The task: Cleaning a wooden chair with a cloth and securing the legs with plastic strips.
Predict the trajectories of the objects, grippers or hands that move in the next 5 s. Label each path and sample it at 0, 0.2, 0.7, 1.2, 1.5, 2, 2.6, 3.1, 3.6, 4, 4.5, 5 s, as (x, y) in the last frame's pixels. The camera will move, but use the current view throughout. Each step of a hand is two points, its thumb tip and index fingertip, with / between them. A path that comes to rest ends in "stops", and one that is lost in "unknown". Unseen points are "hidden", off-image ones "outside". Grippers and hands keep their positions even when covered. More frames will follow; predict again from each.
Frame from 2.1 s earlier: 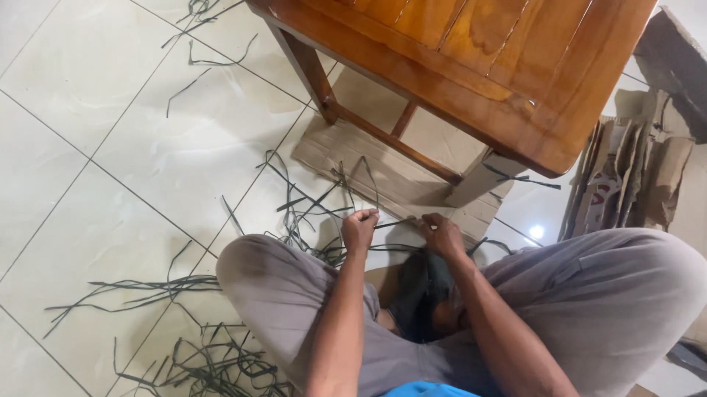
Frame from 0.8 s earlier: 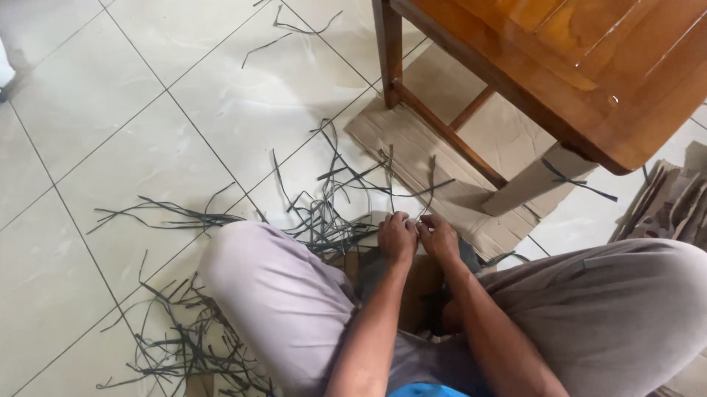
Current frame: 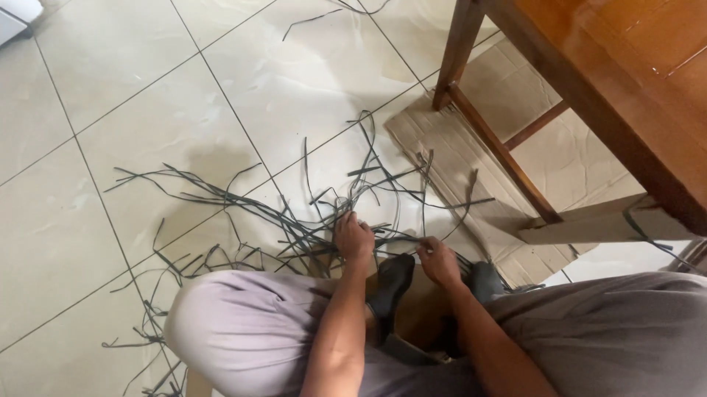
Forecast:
dark green plastic strip: hidden hidden hidden hidden hidden hidden (361, 230) (376, 222) (478, 236) (564, 247) (636, 252) (599, 244)
dark green plastic strip: (444, 237) (446, 239) (446, 241) (447, 242) (453, 244) (454, 247) (452, 246) (472, 242) stops
left hand: (362, 224)/(354, 214) (345, 221)/(340, 214) (360, 213)/(356, 208) (326, 228)/(320, 220) (324, 227)/(319, 227) (315, 226)/(311, 223) (361, 226)/(358, 226) (376, 187)/(376, 186) (480, 243)/(479, 237) (569, 239)/(568, 215) (606, 246)/(636, 218) (590, 210)/(587, 215)
right hand: (419, 250)/(419, 244) (417, 250)/(417, 244) (416, 248)/(416, 242) (415, 248)/(414, 244) (415, 250)/(416, 245) (413, 251)/(414, 245) (414, 252)/(415, 247) (423, 240)/(422, 234) (496, 215)/(493, 217) (570, 253)/(565, 254) (672, 253)/(666, 251) (656, 251)/(641, 244)

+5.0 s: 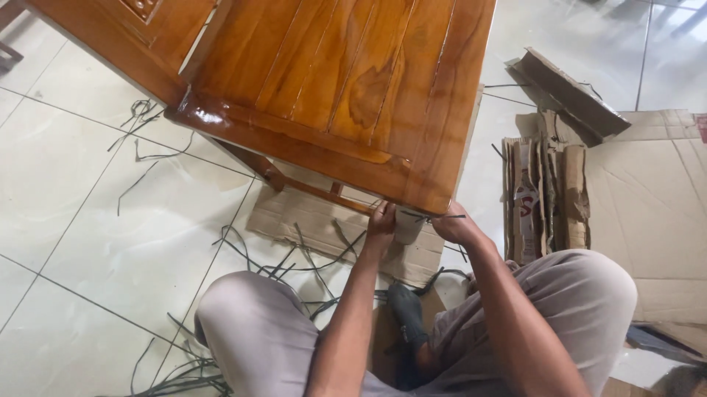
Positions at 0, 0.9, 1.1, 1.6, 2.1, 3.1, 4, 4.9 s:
dark green plastic strip: (411, 224) (418, 234) (420, 237) (409, 238) (402, 239) (420, 238) (415, 246) (412, 247)
left hand: (394, 202)/(398, 203) (398, 230)/(399, 231) (396, 230)/(397, 231) (393, 233)/(394, 234) (386, 234)/(388, 241) (419, 238)/(416, 239) (422, 243)/(420, 242) (413, 251)/(418, 253)
right hand: (433, 212)/(427, 210) (438, 224)/(435, 228) (435, 227)/(431, 233) (421, 239)/(424, 225) (409, 240)/(422, 234) (427, 241)/(425, 233) (415, 257)/(412, 255) (412, 246)/(415, 246)

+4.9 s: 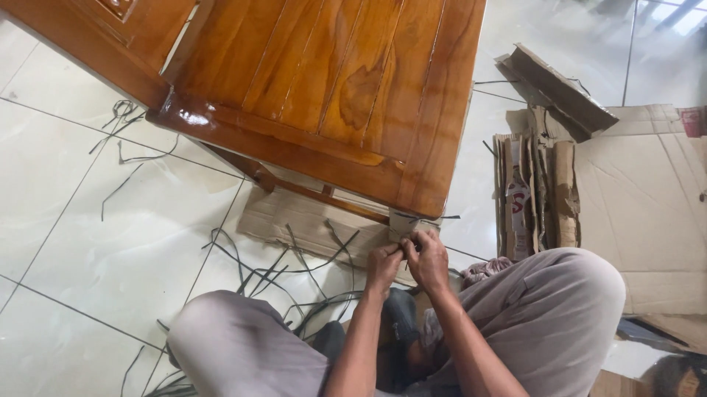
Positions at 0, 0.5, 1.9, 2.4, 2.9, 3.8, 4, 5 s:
dark green plastic strip: (404, 244) (406, 239) (405, 237) (406, 235) stops
left hand: (405, 248)/(410, 250) (407, 248)/(404, 242) (396, 231)/(394, 234) (401, 243)/(402, 236) (407, 245)/(404, 241) (402, 237)/(403, 235) (406, 241)/(410, 236) (402, 237)/(401, 234)
right hand: (404, 243)/(407, 243) (410, 241)/(412, 239) (409, 238)/(410, 234) (408, 241)/(409, 238) (410, 244)/(411, 240) (423, 232)/(424, 232) (423, 228)/(423, 229) (416, 237)/(416, 234)

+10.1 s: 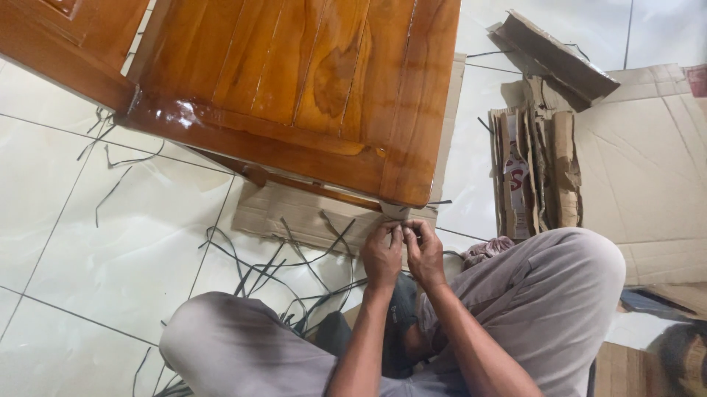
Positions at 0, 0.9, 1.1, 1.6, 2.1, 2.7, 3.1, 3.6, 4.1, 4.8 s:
dark green plastic strip: (350, 260) (350, 260) (350, 260) (350, 260) (350, 260) (350, 260) (350, 260) (350, 260) (349, 253) (312, 259)
left hand: (400, 226)/(401, 224) (396, 223)/(394, 222) (395, 222)/(392, 220) (394, 223)/(393, 222) (405, 221)/(404, 228) (405, 226)/(400, 223) (397, 232)/(388, 211) (382, 236)/(377, 225) (372, 264)/(371, 256) (322, 266)/(313, 257)
right hand: (407, 229)/(404, 225) (419, 222)/(424, 218) (421, 220)/(426, 217) (426, 216)/(435, 213) (426, 217)/(435, 213) (441, 215)/(443, 210) (404, 235)/(409, 215) (401, 238)/(405, 219) (387, 254)/(388, 243) (364, 254)/(363, 249)

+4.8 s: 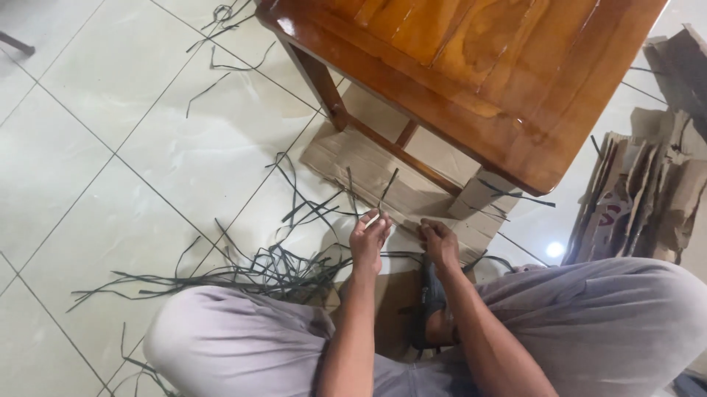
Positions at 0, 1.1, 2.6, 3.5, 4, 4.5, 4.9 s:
dark green plastic strip: (378, 212) (345, 225) (394, 210) (488, 228) (472, 214) stops
left hand: (383, 222)/(376, 212) (360, 235)/(358, 226) (397, 209)/(393, 200) (466, 211)/(462, 195) (455, 210)/(457, 200) (456, 207)/(458, 206) (462, 204)/(461, 207)
right hand: (424, 226)/(422, 222) (397, 250)/(399, 241) (401, 223)/(403, 212) (551, 225)/(543, 227) (492, 201)/(489, 195) (485, 200)/(474, 206) (485, 206)/(472, 212)

